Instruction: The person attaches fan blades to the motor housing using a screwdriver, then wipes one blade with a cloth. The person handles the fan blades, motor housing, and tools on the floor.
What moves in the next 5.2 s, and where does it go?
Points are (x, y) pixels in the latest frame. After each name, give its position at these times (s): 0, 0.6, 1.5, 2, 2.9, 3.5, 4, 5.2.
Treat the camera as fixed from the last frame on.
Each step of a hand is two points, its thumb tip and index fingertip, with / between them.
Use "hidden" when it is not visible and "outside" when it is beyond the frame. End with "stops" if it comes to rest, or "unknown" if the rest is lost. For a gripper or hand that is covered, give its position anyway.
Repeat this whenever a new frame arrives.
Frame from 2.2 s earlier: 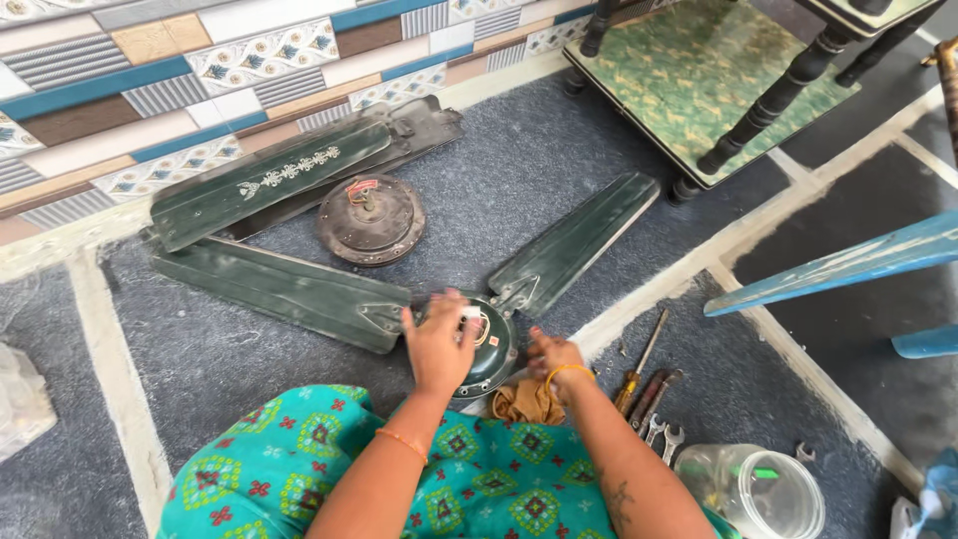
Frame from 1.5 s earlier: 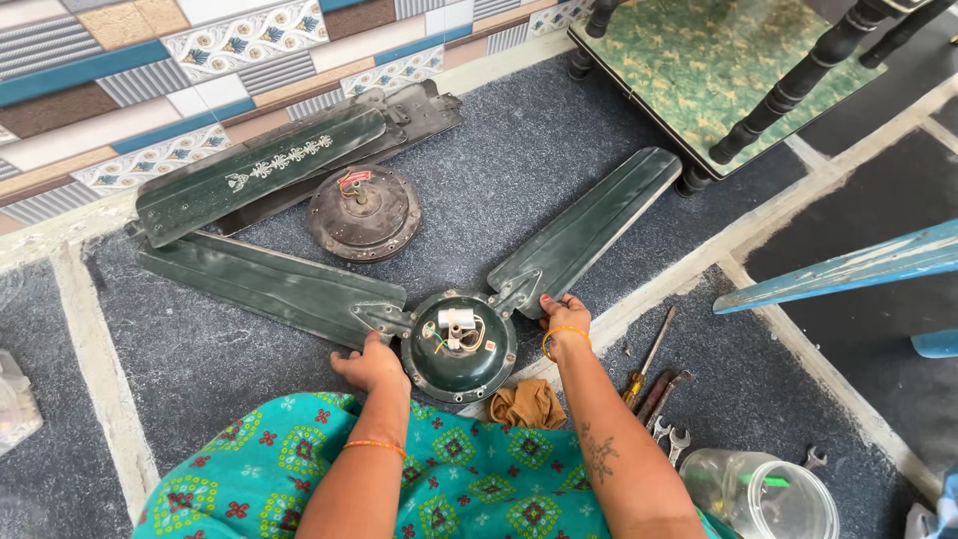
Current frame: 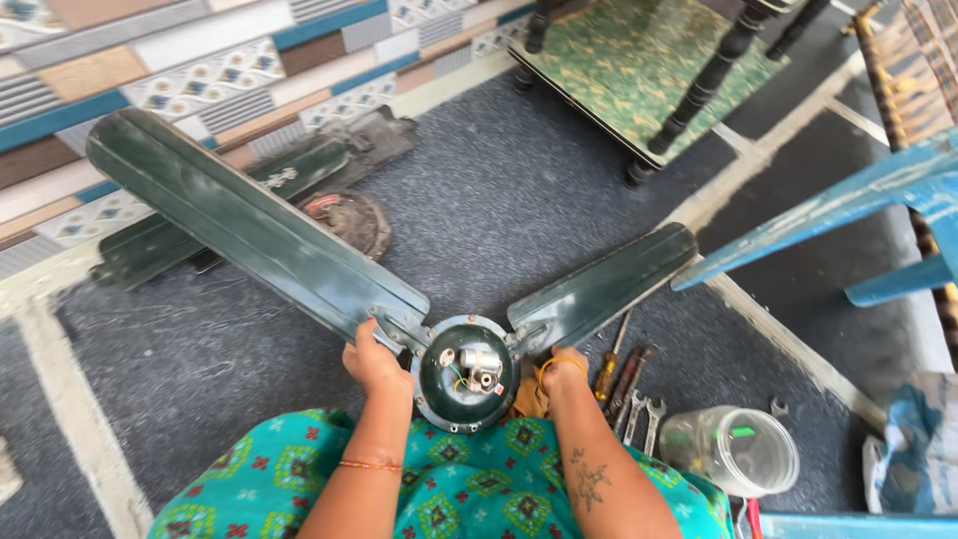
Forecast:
green ceiling fan with two blades: (465, 371) (519, 333) (534, 306) (519, 296) stops
blue plastic chair: (906, 202) (906, 202) (906, 202) (906, 202) (906, 202) (906, 202) (906, 202) outside
left hand: (369, 321)/(370, 312) (452, 282)/(435, 275) (459, 251)/(445, 259) (363, 289)/(320, 289) (315, 299)/(299, 282) (368, 388)/(323, 347) (452, 403)/(409, 353) (437, 363)/(416, 321)
right hand: (560, 345)/(556, 343) (595, 326)/(598, 321) (619, 298)/(611, 296) (608, 305)/(614, 311) (529, 465)/(545, 466) (497, 487)/(506, 464) (514, 526)/(533, 488) outside

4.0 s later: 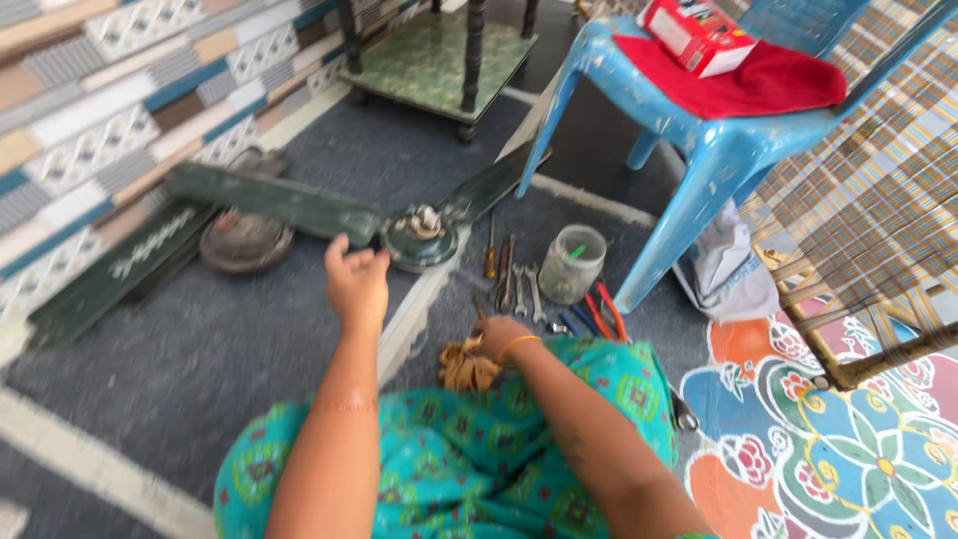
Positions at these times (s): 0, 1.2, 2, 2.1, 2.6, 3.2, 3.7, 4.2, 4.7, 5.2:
blue plastic chair: (718, 120) (722, 101) (726, 125) (726, 125) (726, 125) (724, 150) (729, 149) (819, 160) outside outside
long silver ring spanner: (677, 407) (677, 407) (625, 330) (616, 320) (597, 291) stops
left hand: (384, 251)/(344, 234) (373, 271)/(347, 252) (383, 278)/(358, 256) (383, 278)/(359, 256) (380, 285)/(356, 263) (623, 132)/(627, 142) (668, 104)/(671, 95) (795, 102)/(777, 70) outside outside
right hand: (467, 354)/(473, 332) (740, 131)/(734, 101) (603, 338)/(618, 316) (597, 342)/(608, 320) (671, 245)/(759, 233) (701, 228)/(789, 228) (713, 235)/(810, 233) (832, 300)/outside outside outside

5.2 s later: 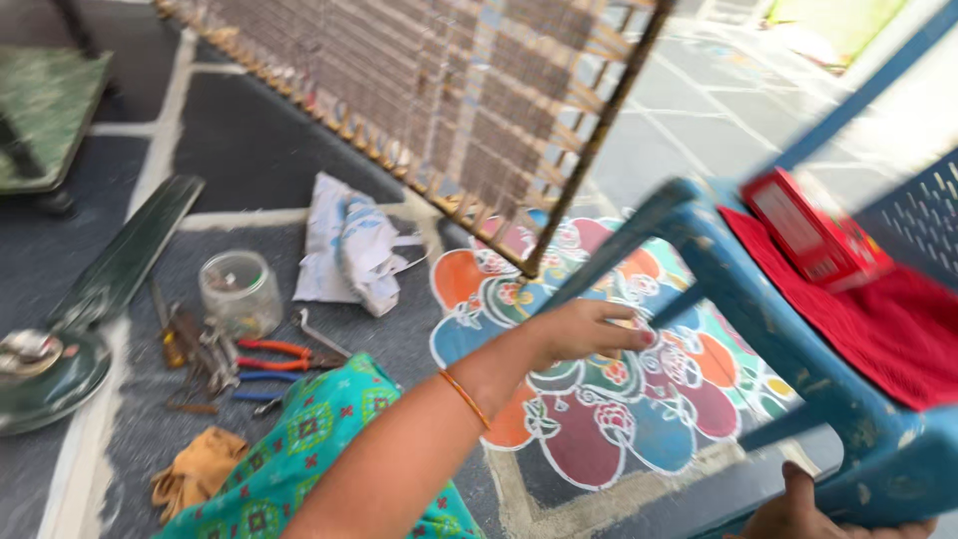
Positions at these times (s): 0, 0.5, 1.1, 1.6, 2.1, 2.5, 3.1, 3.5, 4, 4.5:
blue plastic chair: (823, 329) (637, 265) stops
clear plastic jar: (239, 293) (239, 293) (270, 261) (429, 223) (487, 301) (497, 276) stops
white bag with blue print: (350, 246) (350, 246) (400, 248) (501, 321) (463, 312) (485, 280) stops
red-handled pliers: (281, 355) (281, 355) (281, 355) (281, 355) (281, 355) (281, 355) (345, 333) (338, 343) (343, 350) (355, 278)
blue-handled pliers: (269, 385) (269, 385) (269, 385) (269, 385) (269, 385) (269, 385) (351, 363) (331, 354) (337, 324) (343, 291)
small open-ended spanner: (291, 232) (291, 232) (291, 232) (291, 232) (291, 232) (336, 237) hidden hidden hidden hidden
long silver ring spanner: (322, 335) (322, 335) (322, 335) (322, 335) (322, 335) (322, 335) (369, 312) (478, 200) (527, 231) (523, 234)
left hand: (643, 341)/(629, 317) (290, 310)/(262, 296) (291, 286)/(269, 285) (446, 261)/(428, 252) (467, 331)/(469, 303) (300, 358)/(298, 330) (342, 352)/(351, 325) (333, 372)/(330, 346) (337, 370)/(333, 348) (350, 304)/(332, 290)
right hand: (798, 461)/(881, 451) (574, 323)/(625, 319) (430, 275)/(428, 257) (515, 350)/(527, 326) (450, 249)/(455, 245) (359, 268)/(373, 267) (381, 353)/(397, 345) (537, 240)/(535, 236) (532, 261)/(549, 249) (525, 276)/(561, 242)

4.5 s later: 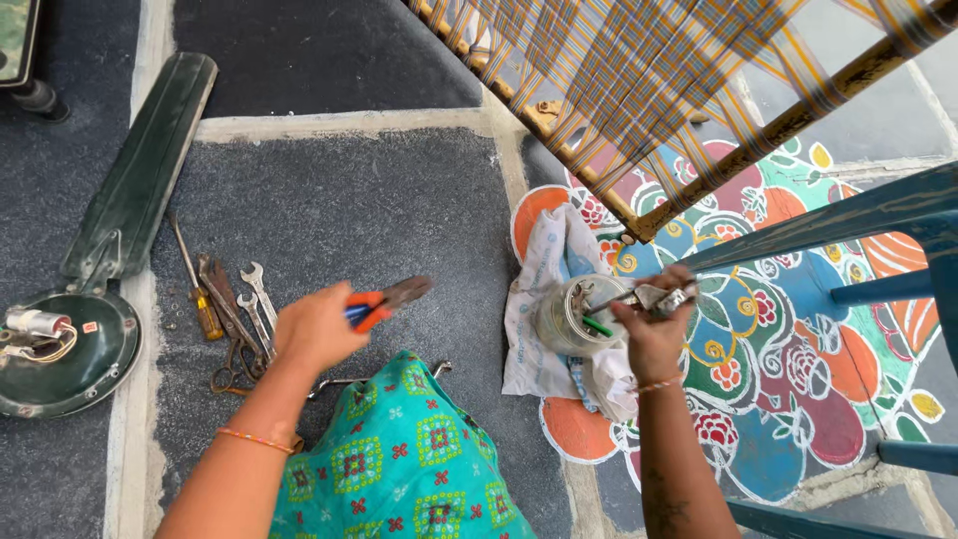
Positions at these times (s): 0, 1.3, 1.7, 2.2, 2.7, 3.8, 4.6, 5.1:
red-handled pliers: (383, 304) (517, 284) (527, 289) (709, 281) (598, 299) stops
blue-handled pliers: (365, 310) (692, 311) (592, 319) stops
long silver ring spanner: (636, 298) (613, 365) stops
silver offset ring spanner: (374, 379) (374, 379) (374, 379) (374, 379) (331, 389) (524, 304) hidden hidden
bunch of spanners and rusty scissors: (241, 314) (241, 314) (241, 314) (241, 314) (241, 314) (241, 314) (241, 314) (265, 307)
dark rusty ring spanner: (229, 317) (229, 317) (229, 317) (229, 317) (229, 317) (235, 314) (199, 375) (195, 374)
left hand: (375, 330)/(351, 307) (549, 254)/(548, 276) (546, 247)/(558, 294) (569, 288)/(562, 295) (455, 329)/(452, 317) (271, 366)/(253, 362) (220, 437)/(215, 432) (216, 431)/(205, 423)
right hand: (609, 311)/(665, 266) (661, 300)/(661, 287) (607, 331)/(640, 272) (737, 293)/(736, 274) (636, 330)/(649, 298) (724, 314)/(743, 318) (292, 363)/(308, 342) (273, 334)/(301, 298)

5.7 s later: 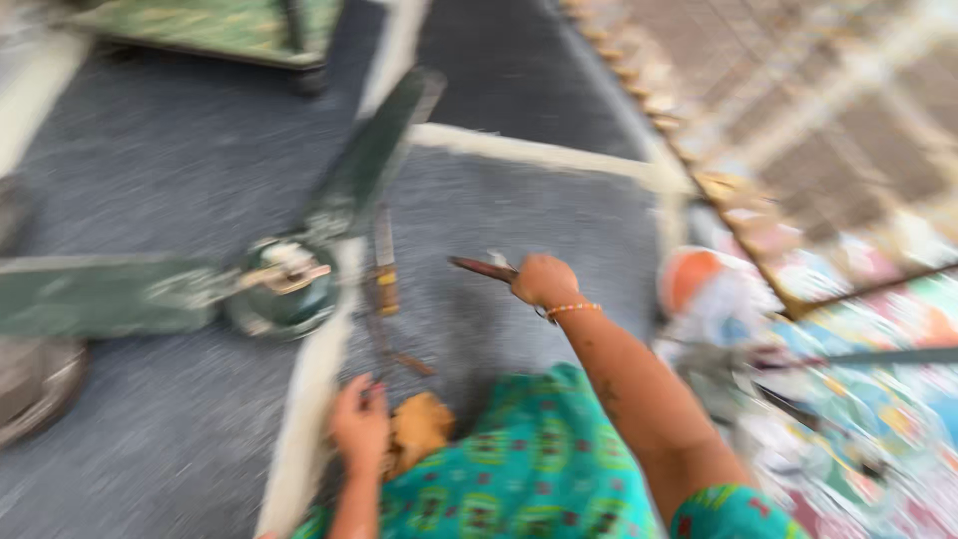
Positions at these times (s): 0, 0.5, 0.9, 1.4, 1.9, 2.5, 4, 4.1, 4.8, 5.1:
green ceiling fan with two blades: (281, 286) (281, 286) (281, 286) (281, 286) (281, 286) (295, 278) (269, 271) stops
tan cloth rag: (421, 428) (421, 428) (421, 428) (421, 428) (421, 428) (421, 428) (408, 443) (405, 429) (396, 438) (385, 445)
bunch of spanners and rusty scissors: (501, 269) (916, 345) (796, 362) (807, 362) hidden hidden hidden hidden hidden hidden
dark rusty ring spanner: (374, 337) (370, 298) (383, 300) (373, 321) stops
left hand: (377, 387)/(365, 374) (390, 349)/(381, 338) (416, 344)/(409, 328) (341, 378)/(326, 367) (313, 363)/(305, 357) (303, 337)/(271, 326) outside outside outside outside
right hand: (517, 282)/(530, 280) outside (798, 356)/(802, 345) (746, 316)/(730, 273) (365, 242)/(365, 247) (379, 223)/(375, 223) (414, 416)/(413, 384) (419, 420)/(419, 384) (423, 429)/(421, 393) (415, 437)/(412, 399)

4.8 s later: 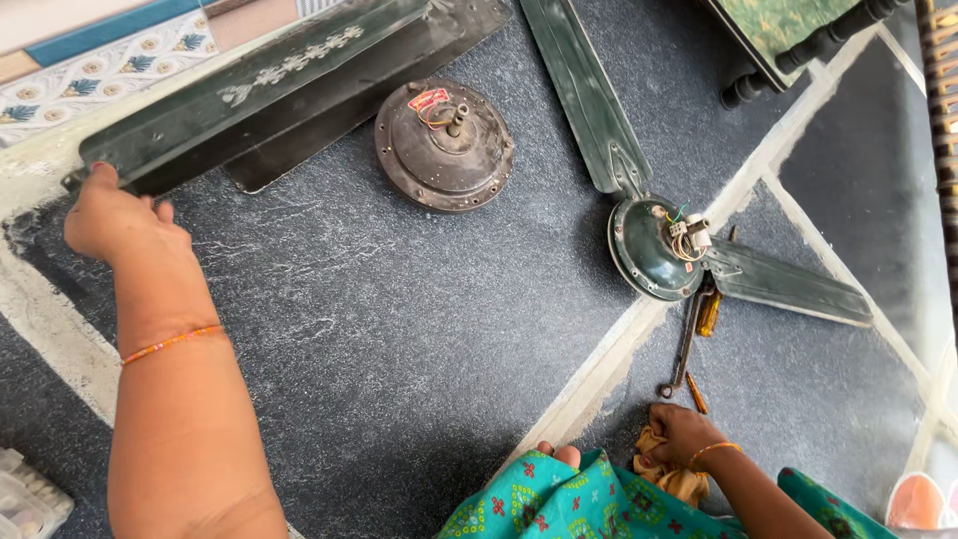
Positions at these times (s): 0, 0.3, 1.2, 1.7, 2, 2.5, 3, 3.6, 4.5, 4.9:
green fan blade with white ornament: (262, 85) (289, 74) (597, 90) (601, 262) (565, 276) (568, 306) (590, 318) (547, 304) (551, 317) (559, 312)
tan cloth rag: (666, 464) (664, 464) (666, 460) (766, 441) (864, 464) (693, 383) (698, 426) (704, 369) (677, 347) (689, 386)
left hand: (107, 173)/(120, 177) (148, 155)/(163, 166) (415, 307)/(412, 271) (536, 382)/(522, 372) (514, 388)/(497, 381) (535, 345)/(524, 342) (519, 360)/(509, 354) (496, 338)/(484, 339) (474, 342)/(457, 338) (478, 332)/(464, 328)
right hand: (648, 465)/(668, 435) (642, 466)/(662, 434) (626, 459)/(651, 411) (765, 404)/(776, 386) (768, 375)/(821, 331) (624, 346)/(625, 329) (558, 400)/(568, 379) (620, 356)/(655, 330) (637, 355)/(637, 328) (643, 397)/(645, 369)

